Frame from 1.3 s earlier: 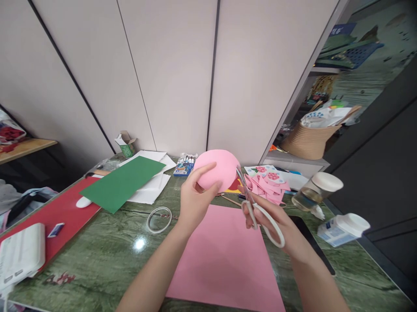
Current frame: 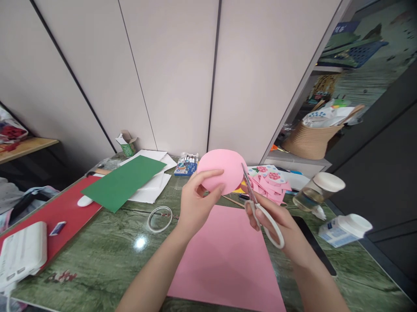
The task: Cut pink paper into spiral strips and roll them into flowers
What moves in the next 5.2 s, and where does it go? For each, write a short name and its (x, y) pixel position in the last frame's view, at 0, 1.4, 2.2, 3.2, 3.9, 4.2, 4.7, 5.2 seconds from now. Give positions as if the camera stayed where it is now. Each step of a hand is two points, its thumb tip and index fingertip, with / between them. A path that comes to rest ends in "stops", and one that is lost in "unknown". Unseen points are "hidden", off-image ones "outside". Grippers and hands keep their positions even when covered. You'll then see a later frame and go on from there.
right hand: (253, 208)/(241, 195) (252, 206)/(240, 193) (250, 207)/(245, 208) (251, 209)/(244, 206) (251, 207)/(240, 190) stops

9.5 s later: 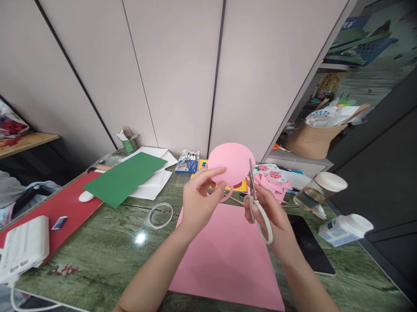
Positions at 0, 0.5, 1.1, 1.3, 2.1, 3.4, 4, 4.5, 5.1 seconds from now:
left hand: (225, 183)/(226, 170) (220, 179)/(222, 168) (225, 182)/(225, 169) (225, 181)/(224, 168) (219, 178)/(221, 167) (218, 178)/(222, 169) (223, 180)/(220, 165) (223, 182)/(221, 166) (221, 179)/(219, 165)

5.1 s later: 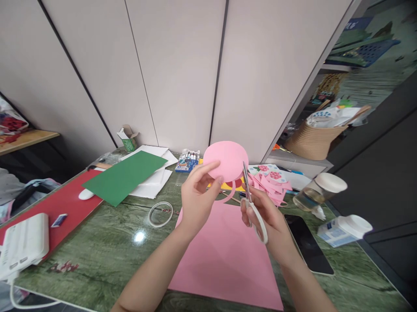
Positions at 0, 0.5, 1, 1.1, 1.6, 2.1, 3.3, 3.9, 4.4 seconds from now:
left hand: (222, 178)/(219, 164) (225, 182)/(225, 166) (222, 180)/(223, 166) (222, 179)/(222, 166) (224, 180)/(221, 165) (224, 182)/(222, 166) (224, 181)/(223, 166) (222, 178)/(222, 165) (225, 182)/(227, 168)

